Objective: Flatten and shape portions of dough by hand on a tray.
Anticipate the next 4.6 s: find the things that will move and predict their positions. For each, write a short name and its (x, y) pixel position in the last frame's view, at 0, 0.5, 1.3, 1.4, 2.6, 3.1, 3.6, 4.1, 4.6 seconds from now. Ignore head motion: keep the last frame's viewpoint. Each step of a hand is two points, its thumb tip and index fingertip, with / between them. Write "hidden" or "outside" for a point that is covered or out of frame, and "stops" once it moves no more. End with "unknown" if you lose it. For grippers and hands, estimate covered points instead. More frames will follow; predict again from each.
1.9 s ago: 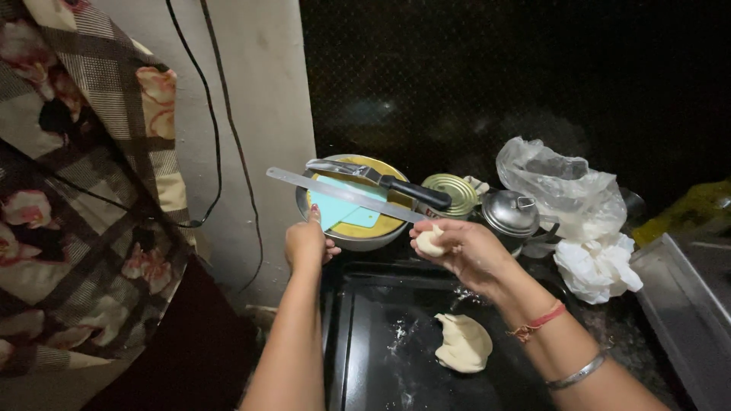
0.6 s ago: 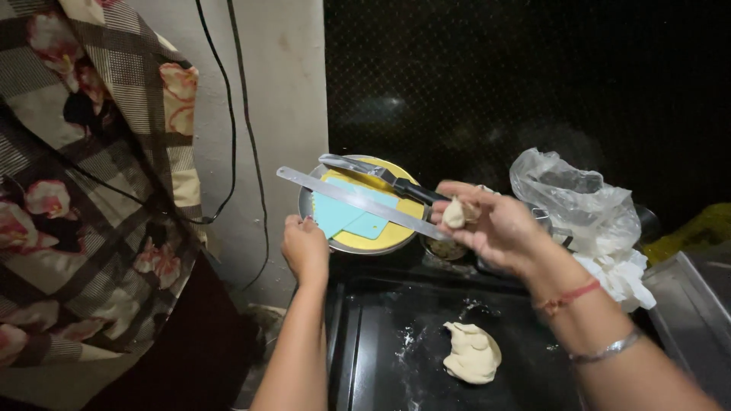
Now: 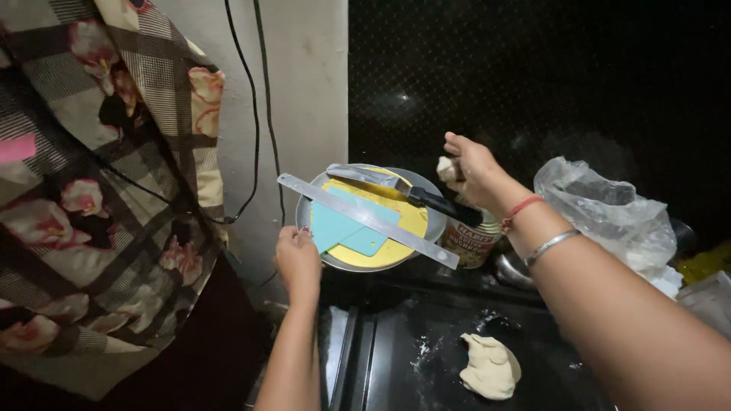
large lump of dough: (491, 366) (491, 366) outside outside outside outside outside (536, 369) (494, 386)
left hand: (303, 231)/(305, 233) (312, 225)/(312, 227) (333, 222)/(333, 237) (331, 221)/(334, 240) (459, 363)/(476, 343) (462, 369)/(489, 356) (484, 375)/(500, 364) (457, 362)/(480, 353) (442, 346)/(472, 344)
right hand: (449, 135)/(442, 147) (452, 161)/(450, 151) outside/(465, 410) outside/(468, 410) (511, 381)/(480, 366) outside (549, 400)/(541, 367) (540, 370)/(538, 345) (492, 402)/(504, 369)

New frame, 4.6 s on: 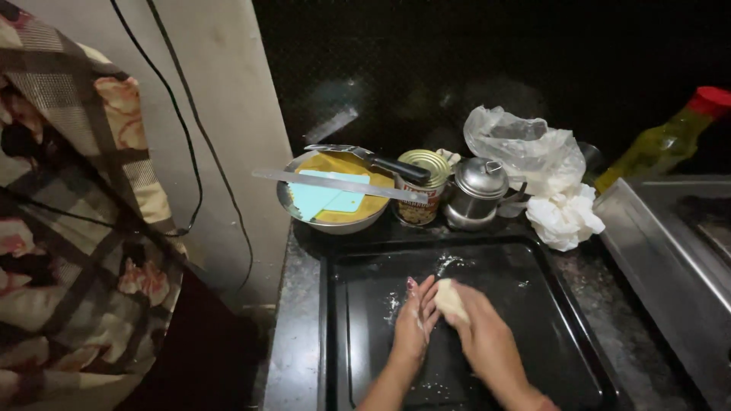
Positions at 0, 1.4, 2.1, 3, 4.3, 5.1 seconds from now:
large lump of dough: (451, 301) (456, 294) (433, 335) (453, 317) (425, 287) (446, 285)
left hand: (407, 284)/(433, 279) (414, 284)/(438, 276) (398, 292)/(423, 277) (386, 284)/(420, 275) (377, 286)/(412, 277) (390, 287)/(419, 277)
right hand: (452, 315)/(457, 287) (456, 292)/(449, 264) (430, 351)/(418, 314) (445, 289)/(444, 267) (426, 300)/(424, 274) (440, 300)/(458, 262)

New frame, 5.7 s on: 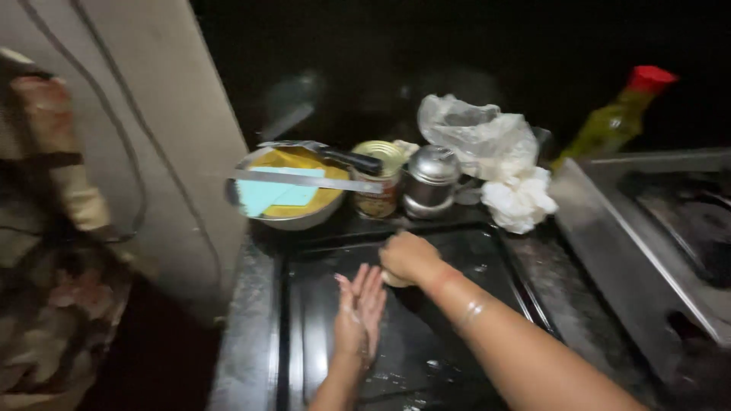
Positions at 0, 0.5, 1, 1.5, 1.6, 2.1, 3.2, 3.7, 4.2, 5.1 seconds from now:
large lump of dough: (394, 275) (386, 267) (382, 266) (378, 266) (377, 266) (377, 266) hidden hidden (394, 284) (412, 280)
left hand: (336, 281)/(366, 265) (312, 238)/(334, 249) (339, 223)/(367, 243) (328, 227)/(353, 243) (340, 217)/(361, 234) (440, 197)/(459, 210) (369, 264)/(383, 261) (357, 262)/(380, 258) (344, 262)/(374, 252) (355, 260)/(388, 257)
right hand: (388, 267)/(393, 260) (440, 262)/(437, 251) (432, 253)/(430, 243) (408, 227)/(405, 216) (396, 214)/(394, 203) (423, 177)/(424, 164) unknown

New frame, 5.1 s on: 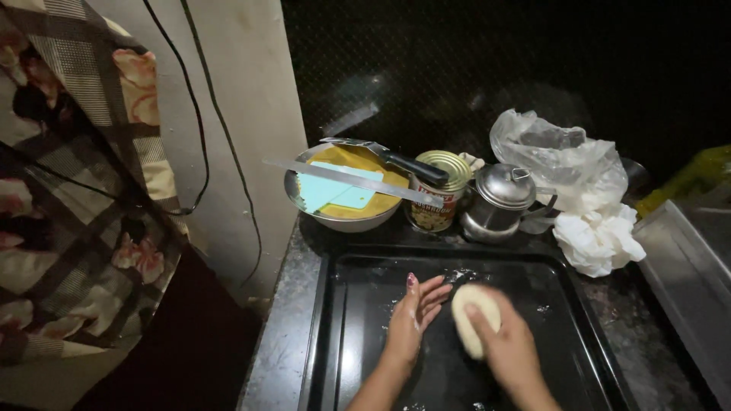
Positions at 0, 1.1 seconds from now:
left hand: (407, 279)/(442, 280) (457, 297)/(495, 288)
right hand: (469, 324)/(468, 302) (447, 282)/(450, 228)

